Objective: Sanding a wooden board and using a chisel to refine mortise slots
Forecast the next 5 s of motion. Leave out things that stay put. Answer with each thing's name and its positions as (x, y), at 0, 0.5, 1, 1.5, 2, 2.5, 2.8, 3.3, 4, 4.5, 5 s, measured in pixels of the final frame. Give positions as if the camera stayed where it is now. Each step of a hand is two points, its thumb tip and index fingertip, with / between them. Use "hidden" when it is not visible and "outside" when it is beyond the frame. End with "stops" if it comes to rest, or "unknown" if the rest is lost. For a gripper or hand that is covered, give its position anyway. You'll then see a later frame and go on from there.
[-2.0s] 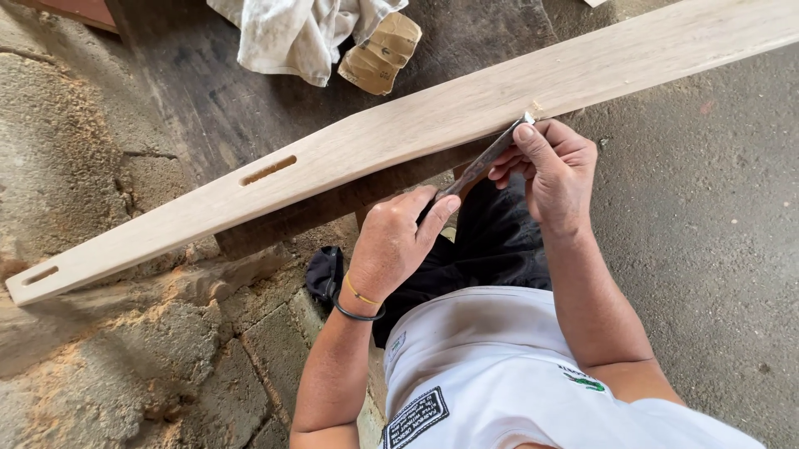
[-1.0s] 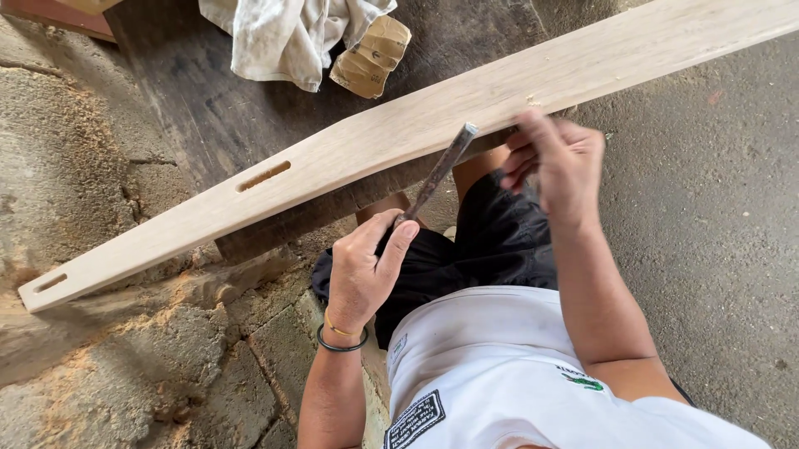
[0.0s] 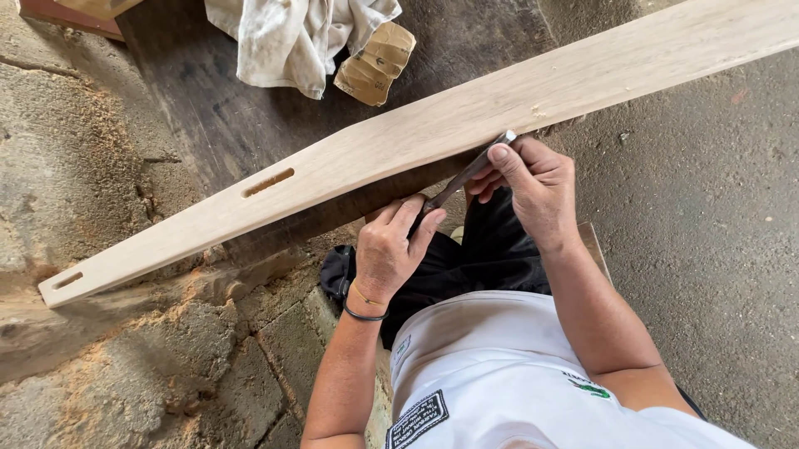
metal chisel with dark handle: (457, 183) (457, 184) (465, 182) (455, 190) (447, 193) (452, 189) (452, 189) (453, 188) (451, 189) (481, 181) (454, 181)
left hand: (441, 215)/(426, 201) (441, 216)/(427, 200) (445, 214)/(431, 198) (441, 226)/(428, 211) (432, 227)/(420, 213) (434, 228)/(422, 212) (432, 225)/(422, 210) (435, 222)/(424, 208) (435, 224)/(423, 209) (461, 214)/(449, 198) (439, 217)/(432, 206)
right hand: (495, 146)/(485, 167) (495, 148)/(486, 168) (507, 147)/(498, 165) (494, 151)/(488, 170) (483, 151)/(476, 174) (489, 148)/(481, 171) (489, 148)/(482, 171) (494, 145)/(485, 169) (491, 147)/(482, 167) (525, 138)/(514, 158) (503, 146)/(506, 167)

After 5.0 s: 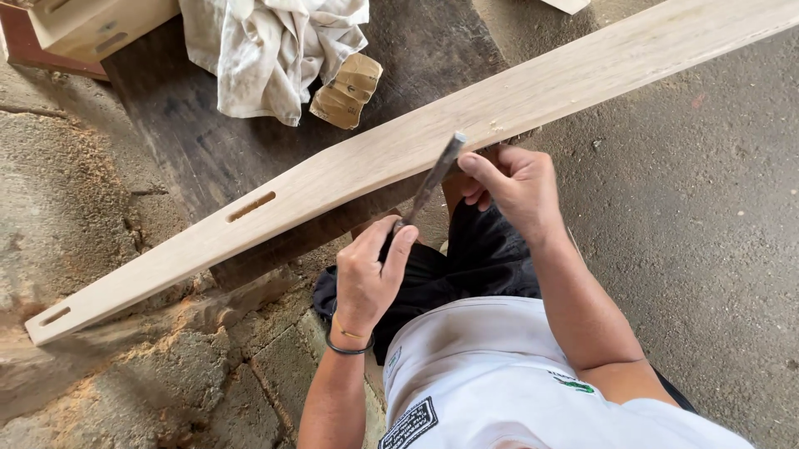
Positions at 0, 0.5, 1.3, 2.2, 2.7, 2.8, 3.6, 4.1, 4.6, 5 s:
metal chisel with dark handle: (423, 193) (412, 197) (493, 171) (500, 168) (496, 170) (496, 171) (509, 166) (518, 163) (526, 161) (530, 167)
left hand: (411, 227)/(405, 218) (399, 234)/(392, 224) (479, 206)/(462, 192) (484, 203)/(468, 188) (480, 207)/(464, 193) (482, 206)/(465, 192) (493, 204)/(475, 189) (502, 202)/(481, 187) (511, 199)/(490, 183) (509, 206)/(491, 193)
right hand: (466, 159)/(472, 178) (474, 143)/(472, 180) (538, 136)/(528, 144) (541, 129)/(532, 146) (536, 129)/(529, 149) (538, 127)/(529, 148) (551, 125)/(542, 143) (563, 123)/(551, 139) (577, 118)/(565, 132) (582, 123)/(567, 136)

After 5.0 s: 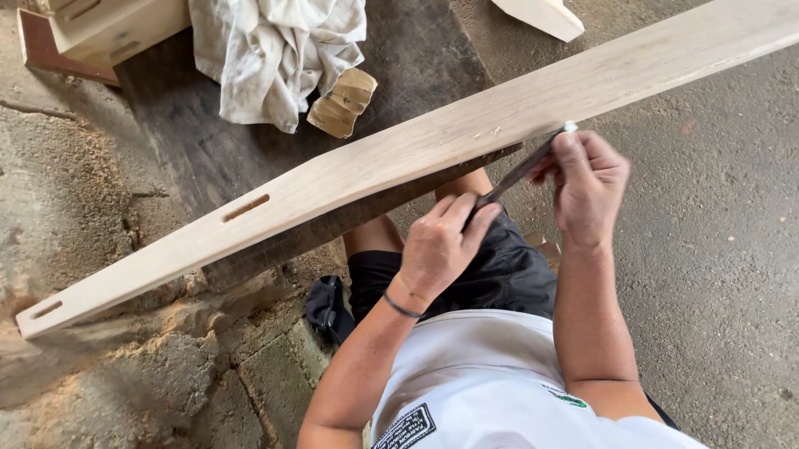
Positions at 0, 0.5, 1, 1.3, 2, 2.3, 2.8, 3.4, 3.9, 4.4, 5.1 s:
metal chisel with dark handle: (514, 176) (417, 212) (418, 207) (419, 207) (420, 210) (415, 211) (417, 208) (414, 209) (414, 209) (432, 203) (413, 209)
left hand: (494, 212)/(477, 200) (406, 244)/(395, 234) (405, 239)/(394, 230) (404, 238)/(395, 229) (405, 241)/(398, 231) (400, 240)/(392, 230) (403, 239)/(395, 228) (398, 240)/(391, 230) (398, 238)/(392, 229) (411, 234)/(404, 225) (394, 240)/(387, 230)
right hand: (564, 137)/(551, 148) (449, 170)/(443, 187) (452, 166)/(445, 182) (454, 166)/(448, 183) (457, 169)/(451, 185) (452, 168)/(444, 184) (455, 167)/(448, 183) (451, 167)/(445, 184) (453, 165)/(446, 184) (472, 160)/(465, 177) (452, 168)/(444, 182)

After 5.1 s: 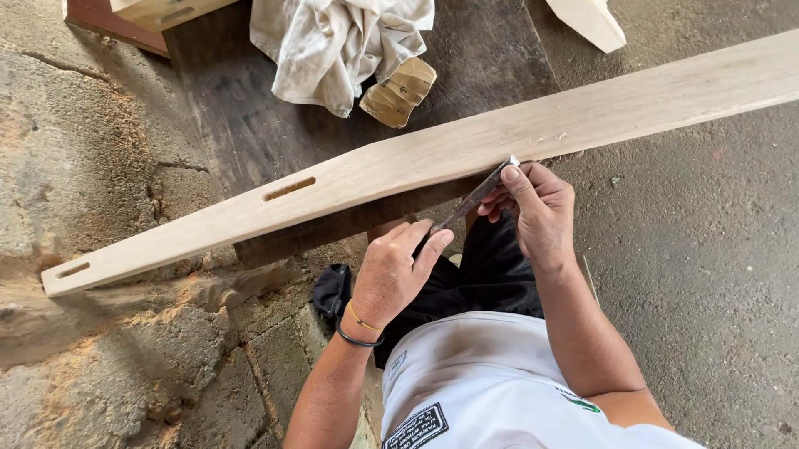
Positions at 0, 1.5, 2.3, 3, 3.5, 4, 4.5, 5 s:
metal chisel with dark handle: (464, 207) (468, 207) (461, 208) (469, 203) (416, 191) (349, 227) (377, 243) (392, 231)
left hand: (444, 237)/(434, 225) (448, 235)/(439, 226) (443, 236)/(434, 225) (452, 231)/(443, 221) (402, 225)/(408, 224) (342, 261)/(349, 253) (366, 273)/(361, 266) (384, 258)/(376, 254)
right hand: (509, 170)/(498, 184) (513, 170)/(503, 186) (507, 173)/(497, 188) (518, 167)/(505, 182) (466, 193)/(485, 149) (528, 186)/(553, 149) (469, 207)/(460, 194) (414, 206)/(417, 218)

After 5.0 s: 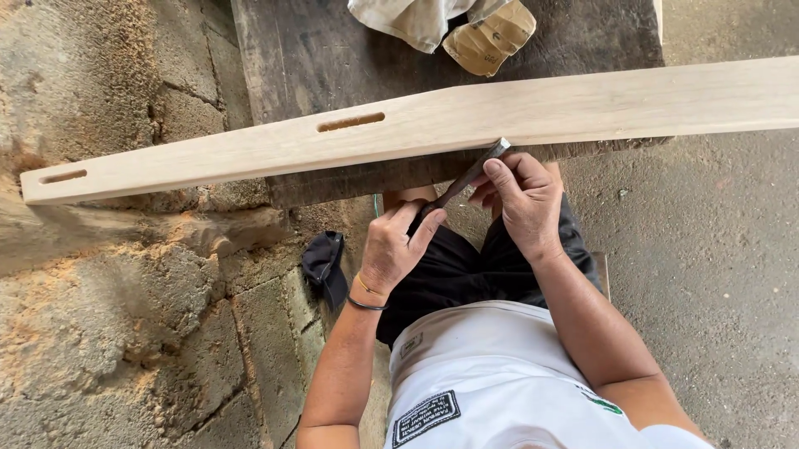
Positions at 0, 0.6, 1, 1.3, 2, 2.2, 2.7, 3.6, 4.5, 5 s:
metal chisel with dark handle: (456, 187) (459, 184) (459, 184) (464, 182) (482, 179) (469, 182) (481, 178) (477, 178) stops
left hand: (439, 216)/(428, 211) (440, 211)/(427, 206) (442, 210)/(427, 202) (449, 207)/(434, 198) (462, 204)/(450, 193) (452, 206)/(439, 195) (464, 204)/(449, 193) (461, 204)/(447, 193) (450, 212)/(439, 203) (452, 211)/(438, 202)
right hand: (490, 162)/(489, 177) (495, 157)/(493, 175) (495, 158)/(491, 174) (501, 158)/(497, 173) (522, 156)/(516, 172) (507, 159)/(503, 174) (519, 155)/(515, 172) (514, 155)/(510, 172) (506, 154)/(501, 170) (508, 153)/(503, 169)

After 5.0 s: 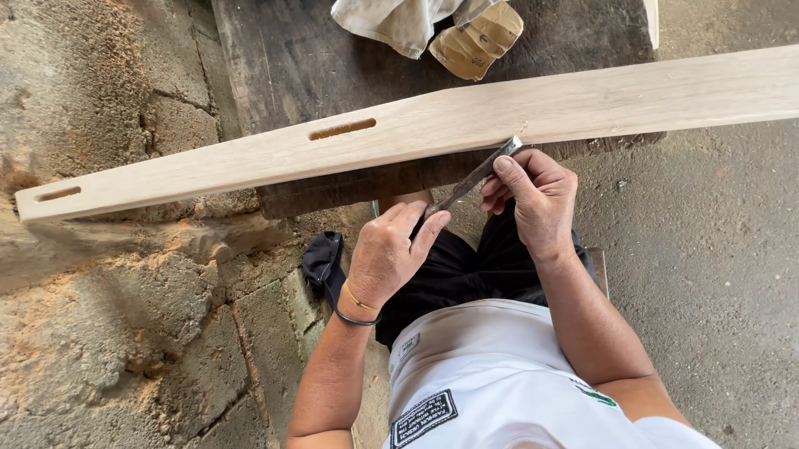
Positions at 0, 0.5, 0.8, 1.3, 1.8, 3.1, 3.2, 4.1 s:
metal chisel with dark handle: (462, 188) (484, 182) (467, 186) (470, 184) (487, 179) (536, 178) (541, 177) (555, 171)
left hand: (443, 219)/(429, 210) (462, 212)/(447, 203) (447, 218)/(433, 206) (455, 211)/(438, 198) (471, 209)/(453, 195) (514, 215)/(499, 204) (518, 212)/(504, 201) (532, 206)/(514, 193)
right hand: (497, 160)/(493, 175) (522, 157)/(515, 172) (502, 161)/(497, 175) (505, 162)/(501, 177) (518, 158)/(516, 176) (581, 145)/(568, 167) (586, 144)/(574, 165) (603, 139)/(589, 160)

